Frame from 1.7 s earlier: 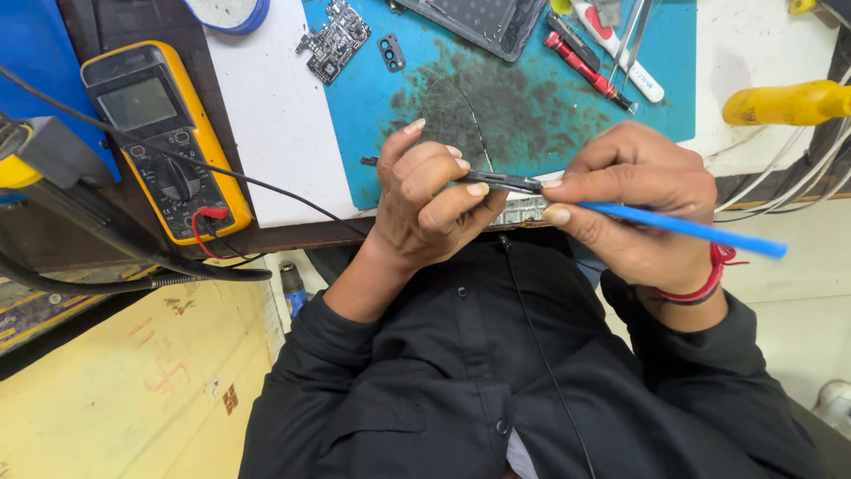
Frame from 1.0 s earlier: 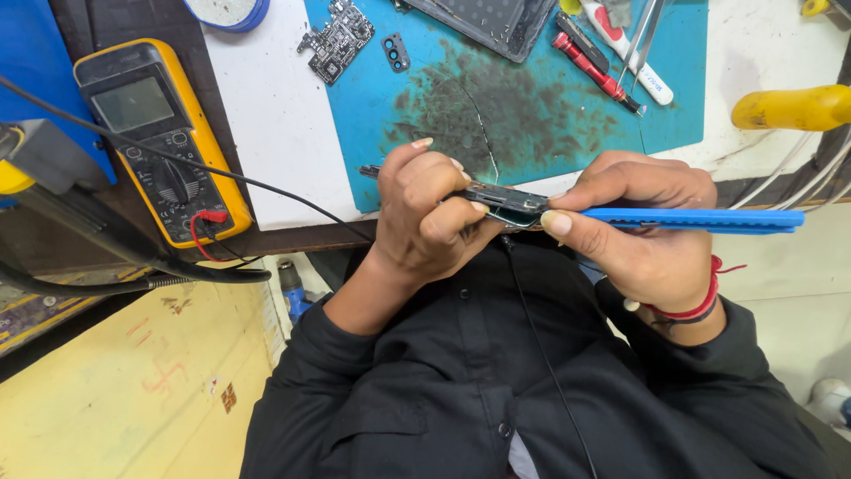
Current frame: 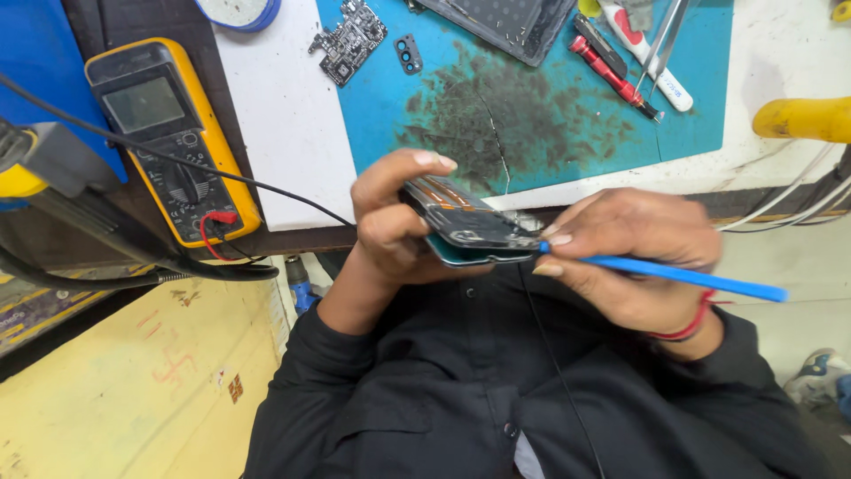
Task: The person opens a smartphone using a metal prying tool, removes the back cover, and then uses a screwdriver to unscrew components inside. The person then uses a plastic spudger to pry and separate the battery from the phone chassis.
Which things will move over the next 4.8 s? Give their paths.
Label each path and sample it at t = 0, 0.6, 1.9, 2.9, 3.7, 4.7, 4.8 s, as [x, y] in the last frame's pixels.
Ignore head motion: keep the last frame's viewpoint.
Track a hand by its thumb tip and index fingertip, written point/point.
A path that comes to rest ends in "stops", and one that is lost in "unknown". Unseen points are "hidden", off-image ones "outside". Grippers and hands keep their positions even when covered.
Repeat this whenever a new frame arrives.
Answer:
smartphone chassis: [459, 216] [417, 197] [402, 190] [431, 106] [375, 127] [260, 151] [262, 148]
green-backed display panel: [455, 253] [418, 241] [384, 250] [431, 255] [474, 259] [482, 203] [483, 202]
blue utility knife: [661, 271] [527, 254] [585, 234] [501, 311] [563, 315] [671, 204] [673, 204]
left hand: [494, 240]/[420, 216] [367, 206]/[368, 203] [348, 283]/[386, 174] [361, 292]/[392, 162] [371, 145]/[364, 96] [192, 219]/[253, 88] [194, 220]/[252, 89]
right hand: [539, 259]/[554, 241] [468, 214]/[469, 209] [507, 213]/[503, 204] [488, 270]/[453, 253] [515, 252]/[510, 237] [601, 201]/[565, 166] [605, 197]/[565, 163]

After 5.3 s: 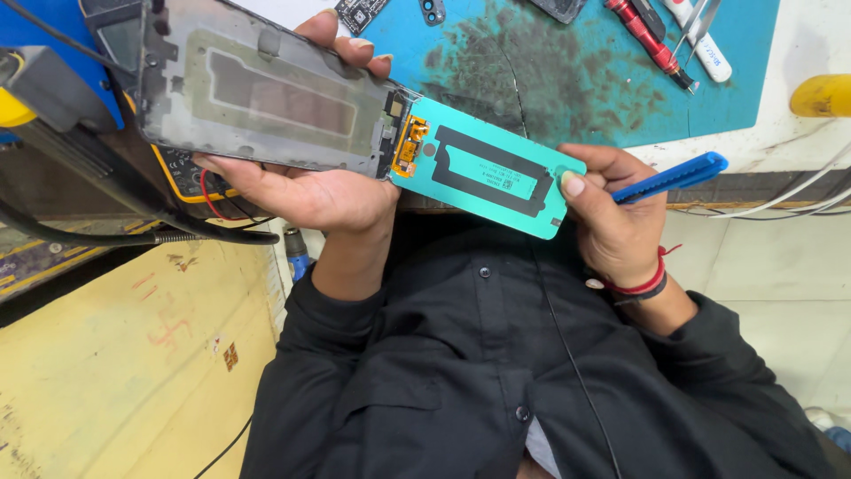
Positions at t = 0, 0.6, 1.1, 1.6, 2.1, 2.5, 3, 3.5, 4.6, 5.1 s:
smartphone chassis: [269, 93] [277, 71] [398, 82] [416, 81] [500, 106] [510, 114] [459, 129] [493, 164] [479, 118] [480, 118]
green-backed display panel: [488, 168] [716, 69] outside stops
blue utility knife: [652, 185] [818, 179] [844, 60] [665, 90] [618, 35] stops
metal tweezers: [699, 23] [699, 23] [699, 23] [699, 23] [699, 23] [699, 23] [699, 23] hidden [631, 157] [578, 146]
left hand: [198, 165]/[289, 31] [197, 111]/[280, 12] [306, 58]/[448, 38] [347, 74]/[458, 33] [552, 177]/[481, 24] [514, 204]/[462, 78] [397, 101]/[504, 83] [445, 118]/[533, 118] [503, 173]/[463, 50] [502, 165]/[443, 55]
right hand: [571, 180]/[568, 150] [771, 141]/[748, 124] [845, 32]/outside [620, 102]/[646, 69] [579, 122]/[550, 104] [589, 138]/[574, 121] [692, 72]/[726, 47] [757, 63]/[801, 29] [593, 148]/[607, 116] [547, 120]/[552, 97]

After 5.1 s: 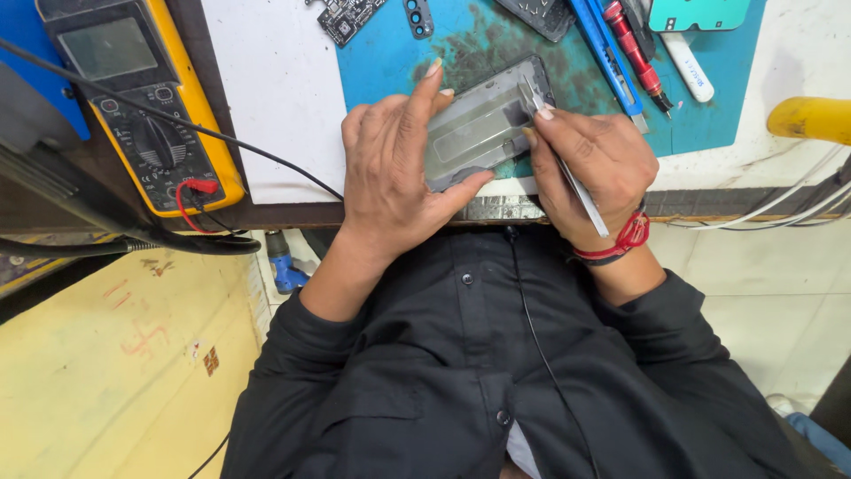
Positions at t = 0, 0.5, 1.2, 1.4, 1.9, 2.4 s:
metal tweezers: [565, 162] [550, 159] [553, 163] [541, 144] [706, 163] [560, 153]
left hand: [490, 176]/[431, 68] [492, 175]/[437, 69] [487, 172]/[447, 69] [488, 174]/[446, 64] [494, 177]/[439, 57] [516, 165]/[470, 52]
right hand: [534, 133]/[540, 112] [525, 129]/[530, 107] [531, 127]/[520, 109] [508, 109]/[507, 99] [688, 147]/[639, 106] [529, 140]/[543, 114]

